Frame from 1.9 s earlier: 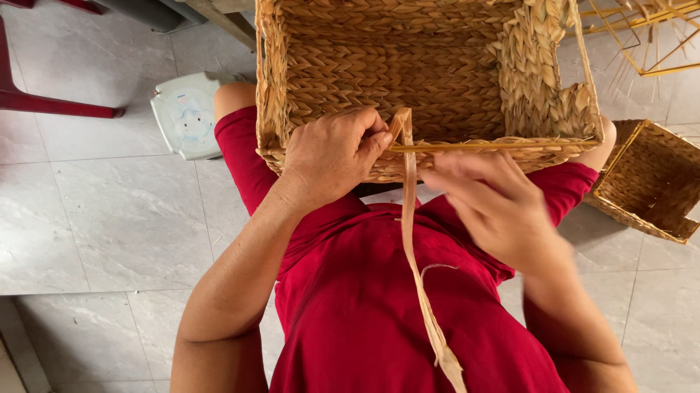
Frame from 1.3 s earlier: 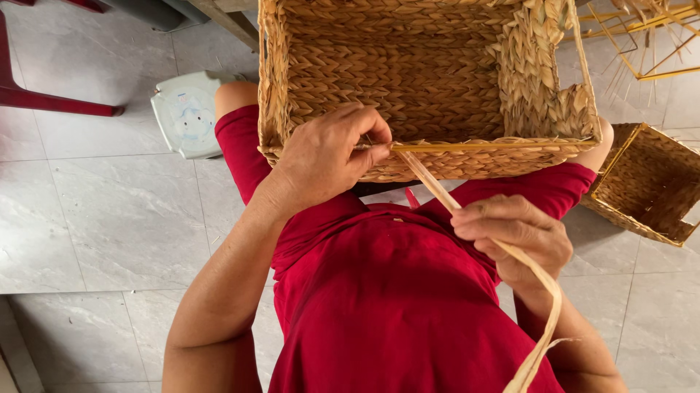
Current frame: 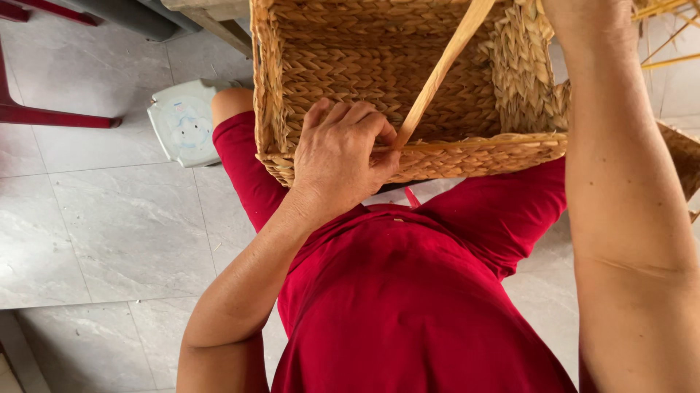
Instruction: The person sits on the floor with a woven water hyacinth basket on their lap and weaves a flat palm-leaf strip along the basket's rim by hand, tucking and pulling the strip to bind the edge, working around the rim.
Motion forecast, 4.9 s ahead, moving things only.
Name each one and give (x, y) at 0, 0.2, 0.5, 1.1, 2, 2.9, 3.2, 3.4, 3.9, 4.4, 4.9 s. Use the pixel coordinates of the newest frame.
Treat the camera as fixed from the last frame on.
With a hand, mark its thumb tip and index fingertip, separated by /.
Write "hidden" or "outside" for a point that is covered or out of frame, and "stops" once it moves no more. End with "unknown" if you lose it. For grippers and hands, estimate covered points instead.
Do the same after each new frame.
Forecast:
flat pale palm-leaf strip: (455, 84) (445, 61) (444, 52) (447, 59) (409, 95) (538, 245) (451, 65) (457, 63) (471, 59) (440, 65) (417, 74)
left hand: (395, 154)/(383, 143) (394, 156)/(384, 145) (392, 159)/(383, 143) (390, 157)/(378, 134) (396, 140)/(380, 143) (398, 156)/(390, 149) (393, 154)/(392, 145) (396, 158)/(387, 144) (398, 156)/(387, 151) (402, 164)/(392, 137) (410, 146)/(394, 142)

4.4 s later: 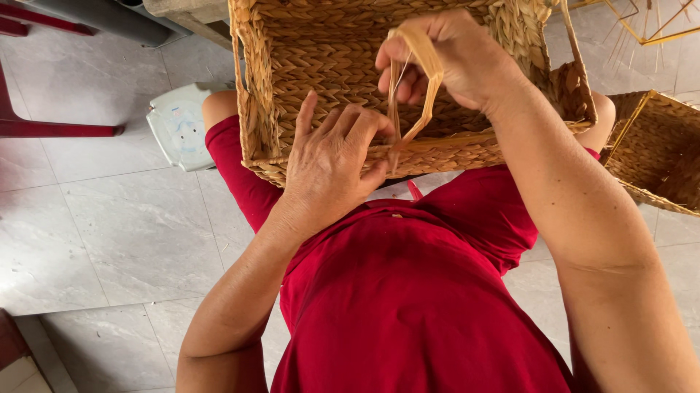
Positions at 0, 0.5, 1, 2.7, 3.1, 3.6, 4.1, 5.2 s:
flat pale palm-leaf strip: (427, 57) (404, 67) (469, 282) hidden (442, 52) (407, 91) (451, 257) (513, 261)
left hand: (394, 160)/(382, 133) (400, 141)/(385, 138) (399, 136)/(378, 141) (408, 150)/(396, 139) (407, 152)/(394, 137) (399, 136)/(385, 138) (397, 131)/(381, 136) (392, 149)/(405, 139)
right hand: (378, 38)/(375, 59) (423, 154)/(427, 138) (485, 256)/(493, 249) unknown

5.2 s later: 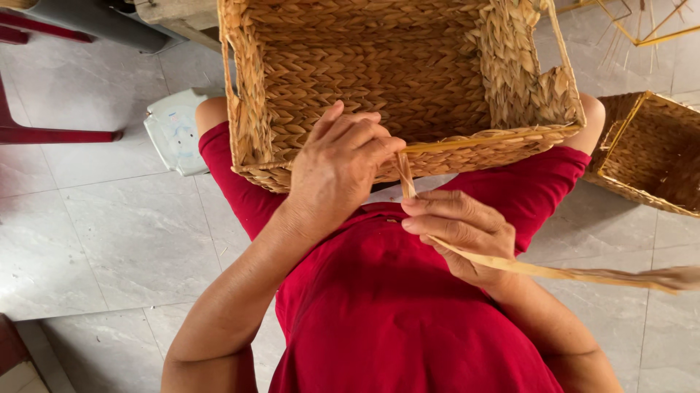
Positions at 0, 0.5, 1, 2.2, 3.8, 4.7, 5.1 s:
flat pale palm-leaf strip: (503, 264) (470, 160) (438, 58) (404, 149) (455, 61) (425, 94) (416, 113)
left hand: (383, 153)/(396, 143) (398, 157)/(386, 141) (398, 150)/(390, 141) (399, 140)/(385, 136) (404, 148)/(395, 141) (414, 166)/(395, 131) (414, 134)/(397, 136)

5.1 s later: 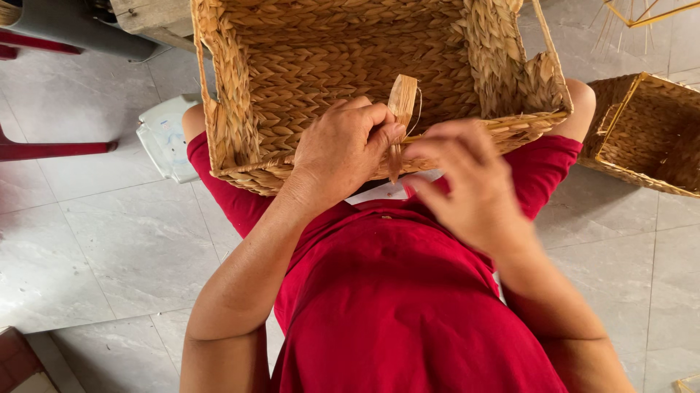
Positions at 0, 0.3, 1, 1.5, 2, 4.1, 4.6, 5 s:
flat pale palm-leaf strip: (401, 109) (436, 211) (428, 242) (544, 181) (524, 99) (404, 90) (395, 97) (398, 97)
left hand: (401, 131)/(384, 133) (401, 133)/(382, 136) (395, 132)/(377, 134) (384, 143)/(381, 131) (332, 166)/(316, 157) unknown
right hand: (411, 176)/(414, 152) (480, 234)/(485, 229) (389, 179)/(389, 172) (483, 191)/(462, 187) (487, 84)/(484, 86) (399, 89)/(405, 93) (397, 92)/(406, 98) (403, 88)/(407, 94)

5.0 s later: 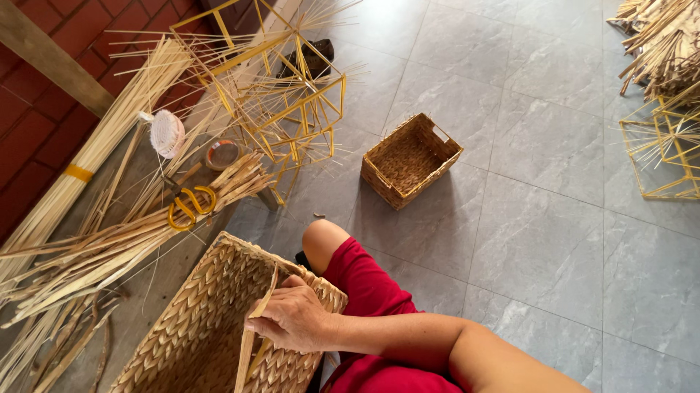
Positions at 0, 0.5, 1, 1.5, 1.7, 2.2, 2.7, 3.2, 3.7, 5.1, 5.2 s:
large woven water hyacinth basket: hidden (219, 367) (225, 350) stops
flat pale palm-leaf strip: (250, 333) (206, 348) (195, 330) (225, 313) (232, 317) (243, 326) (235, 337) outside (361, 325) (235, 313) (236, 315)
right hand: (246, 327)/(254, 325) (206, 368)/(185, 361) (175, 289)/(144, 308) (212, 291)/(203, 302) (221, 311)/(215, 318) (246, 336)/(235, 349) (285, 351)/(274, 346) (313, 368)/(283, 380) (333, 352)/(321, 356) (227, 298)/(229, 304) (223, 302)/(230, 310)

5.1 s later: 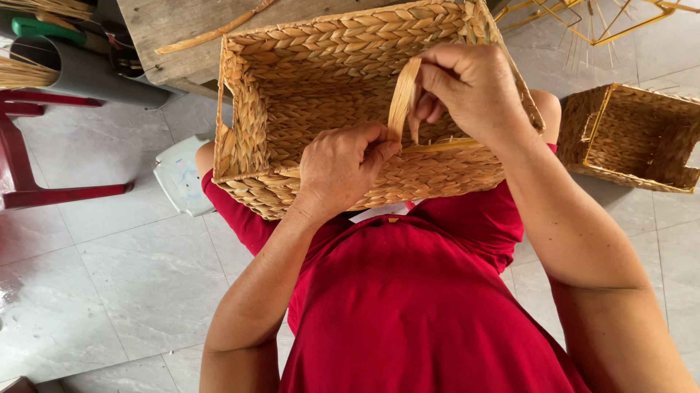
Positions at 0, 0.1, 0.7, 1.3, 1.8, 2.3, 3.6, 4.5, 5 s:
flat pale palm-leaf strip: (406, 90) (402, 92) (399, 127) (420, 207) (493, 199) (419, 95) (412, 102) (405, 125) (411, 179)
left hand: (398, 145)/(392, 140) (397, 146)/(390, 139) (395, 147)/(387, 144) (396, 144)/(387, 149) (404, 153)/(393, 139) (398, 159)/(398, 145) (405, 158)/(391, 137) (402, 146)/(391, 146) (401, 144)/(387, 147)
right hand: (418, 68)/(409, 76) (409, 68)/(403, 81) (430, 112)/(431, 90) (442, 213)/(428, 203) (451, 189)/(443, 180) (417, 76)/(412, 72) (427, 72)/(406, 71) (420, 158)/(424, 148) (435, 239)/(440, 230)

